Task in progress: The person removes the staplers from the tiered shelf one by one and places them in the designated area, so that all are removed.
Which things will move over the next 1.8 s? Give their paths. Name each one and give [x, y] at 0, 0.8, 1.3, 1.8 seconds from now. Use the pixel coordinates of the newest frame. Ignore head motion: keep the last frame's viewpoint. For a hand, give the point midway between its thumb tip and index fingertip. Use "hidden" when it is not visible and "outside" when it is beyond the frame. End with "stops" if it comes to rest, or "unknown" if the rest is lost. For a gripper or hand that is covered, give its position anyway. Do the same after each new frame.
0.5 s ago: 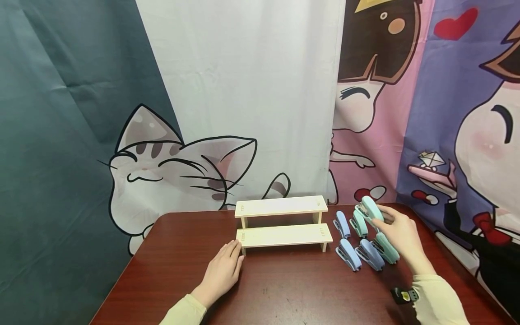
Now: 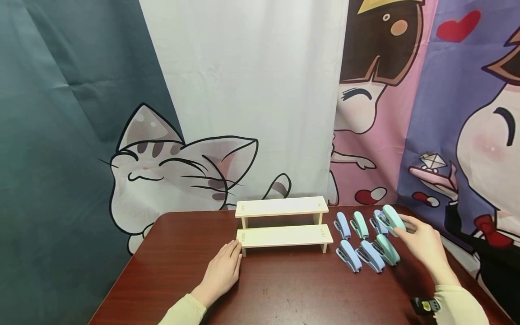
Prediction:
mint green stapler: [392, 219] [400, 239] [404, 245] [406, 246]
right hand: [397, 224] [406, 240] [409, 246] [412, 247]

